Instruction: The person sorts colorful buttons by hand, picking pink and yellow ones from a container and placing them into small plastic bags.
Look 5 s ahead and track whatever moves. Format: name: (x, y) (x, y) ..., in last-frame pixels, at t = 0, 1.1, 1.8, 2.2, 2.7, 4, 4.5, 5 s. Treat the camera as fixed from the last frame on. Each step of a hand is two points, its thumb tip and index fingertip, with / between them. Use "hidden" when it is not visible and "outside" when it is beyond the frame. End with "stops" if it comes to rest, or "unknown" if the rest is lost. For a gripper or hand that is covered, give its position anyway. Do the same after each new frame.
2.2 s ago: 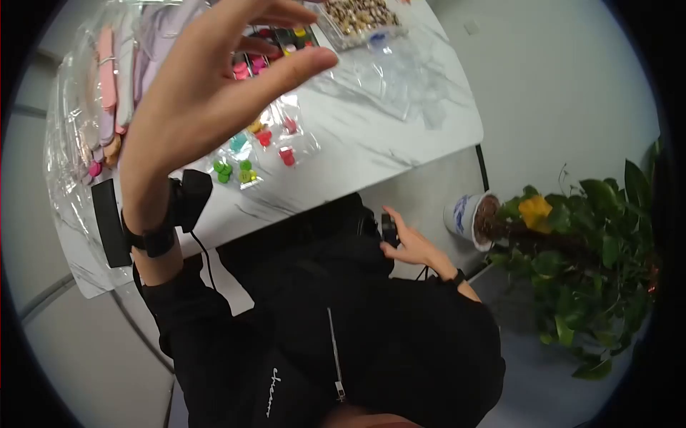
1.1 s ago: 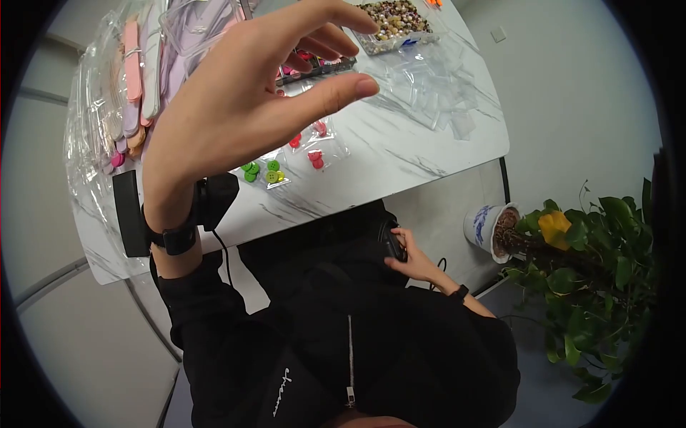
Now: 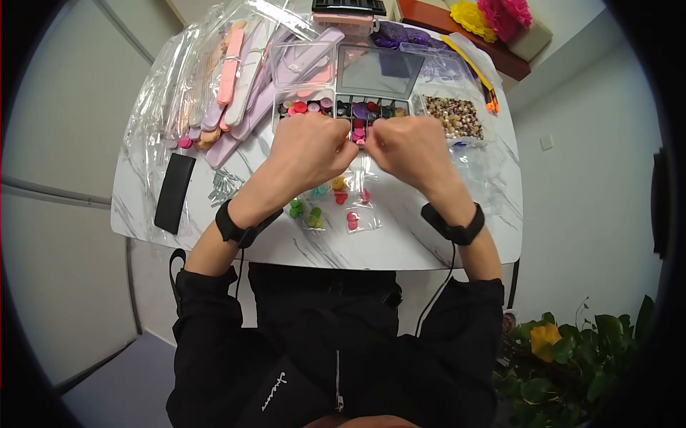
left hand: (350, 147)/(332, 149) (343, 162)/(329, 165) (342, 167)/(329, 169) (342, 168)/(328, 171) stops
right hand: (371, 134)/(390, 144) (363, 158)/(375, 165) (362, 161)/(375, 167) (360, 163)/(371, 169) stops

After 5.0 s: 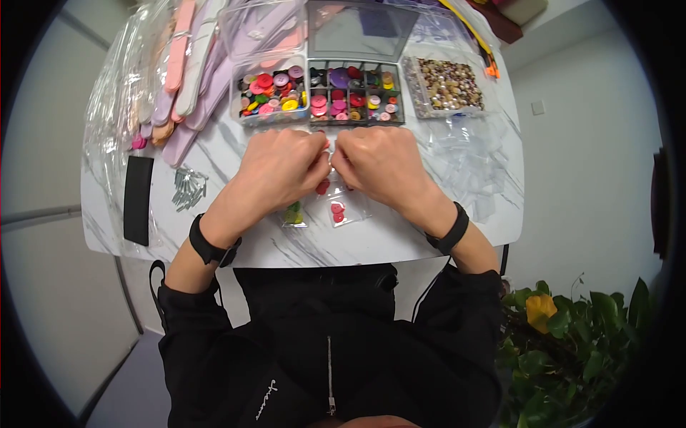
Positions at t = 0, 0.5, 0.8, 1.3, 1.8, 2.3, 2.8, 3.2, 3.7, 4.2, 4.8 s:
small clear zip bag: hidden hidden (456, 137) (320, 102) (334, 132) (335, 155) (345, 159) (346, 175) (344, 177) (340, 180) (339, 180)
left hand: (324, 159)/(308, 160) (326, 156)/(312, 153) (326, 160)/(314, 152) (327, 138)/(321, 65) (336, 148)/(350, 113) (331, 180)/(351, 143) (343, 183)/(355, 159) (346, 192)/(357, 179) (347, 193)/(355, 180) (339, 193)/(346, 182) (338, 194)/(344, 185)
right hand: (339, 148)/(354, 152) (439, 145)/(451, 138) (451, 144)/(451, 134) (354, 94)/(347, 67) (356, 132)/(346, 122) (361, 173)/(353, 155) (372, 153)/(360, 143) (407, 64)/(405, 58) (342, 84)/(333, 74) (278, 102)/(272, 97) (291, 87)/(279, 92)

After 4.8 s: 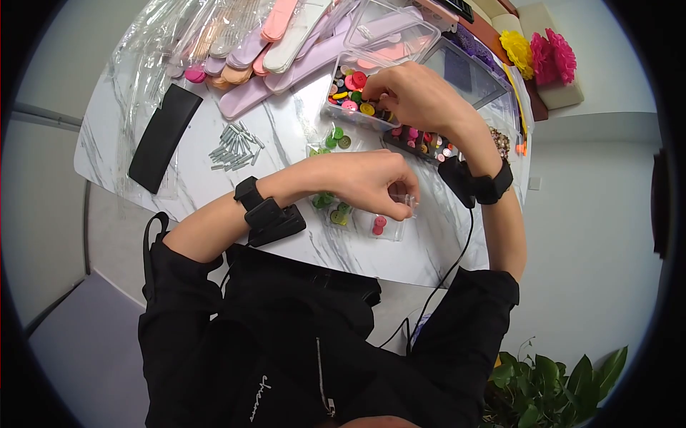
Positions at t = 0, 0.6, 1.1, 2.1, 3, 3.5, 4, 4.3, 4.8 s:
right hand: (386, 99)/(373, 98) (388, 90)/(374, 84) (392, 98)/(385, 94) (352, 81)/(348, 75) (360, 78)/(356, 70) (371, 84)/(366, 78) (393, 82)/(388, 81) (384, 96)/(377, 95) (385, 99)/(382, 98)

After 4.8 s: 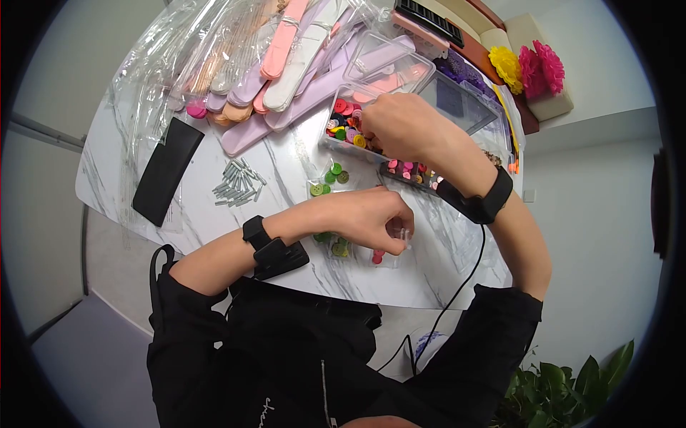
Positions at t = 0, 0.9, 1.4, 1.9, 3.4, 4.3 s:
small clear zip bag: (401, 234) (402, 232) (410, 227) (426, 200) (404, 192) (434, 191)
pale pink buttons: hidden hidden (381, 118) (448, 198) (400, 196) hidden
left hand: (400, 246)/(398, 237) (398, 246)/(400, 236) (406, 238)/(410, 228) (422, 216)/(434, 195) (417, 208)/(421, 191) (434, 203)/(432, 215)
right hand: (381, 133)/(378, 133) (374, 130)/(373, 120) (389, 123)/(393, 117) (456, 196)/(456, 187) (422, 199)/(437, 191) (443, 188)/(446, 200)

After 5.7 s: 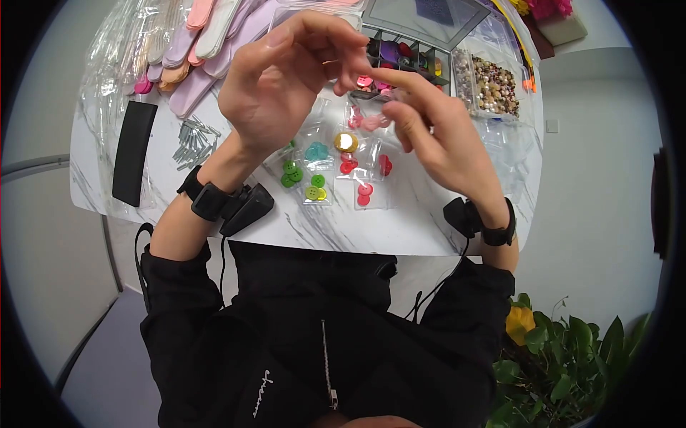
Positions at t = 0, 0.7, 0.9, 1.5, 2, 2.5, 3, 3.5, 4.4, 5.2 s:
small clear zip bag: hidden hidden (475, 172) (432, 127) (393, 71) (386, 113) (389, 134) (386, 139) (389, 125) (393, 155)
left hand: (251, 33)/(349, 37) (366, 68)/(401, 100) (382, 75)/(404, 114) (399, 113)/(401, 122) (381, 85)/(384, 78) (394, 134)/(405, 100) (389, 163)/(408, 119) (390, 166)/(412, 125) (399, 169)/(416, 130) (386, 177)/(410, 154)
right hand: (396, 97)/(376, 76) (481, 163)/(490, 149) (466, 179)/(478, 159) (449, 137)/(461, 125) (405, 79)/(407, 60) (412, 106)/(411, 95) (416, 130)/(408, 125) (409, 144)/(411, 127) (415, 148)/(403, 141) (400, 47)/(384, 38)

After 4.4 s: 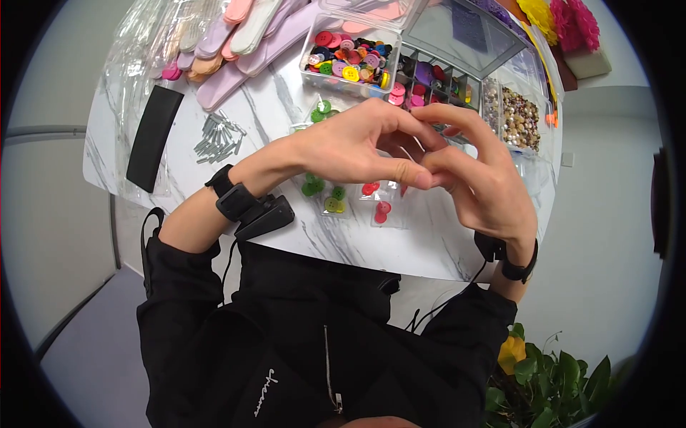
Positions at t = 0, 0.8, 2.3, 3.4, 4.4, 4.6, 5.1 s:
small clear zip bag: (419, 150) (418, 180) hidden (405, 203) (412, 194) (423, 172) (428, 137)
small pink button: hidden hidden hidden hidden (371, 23) (435, 53) (440, 133)
left hand: (424, 195)/(443, 157) (410, 200)/(435, 180) unknown
right hand: (441, 175)/(430, 168) (441, 74)/(427, 64) (352, 48)/(349, 43) (324, 54)/(325, 46) (374, 25)/(377, 29) (441, 58)/(434, 53) (456, 137)/(447, 120)

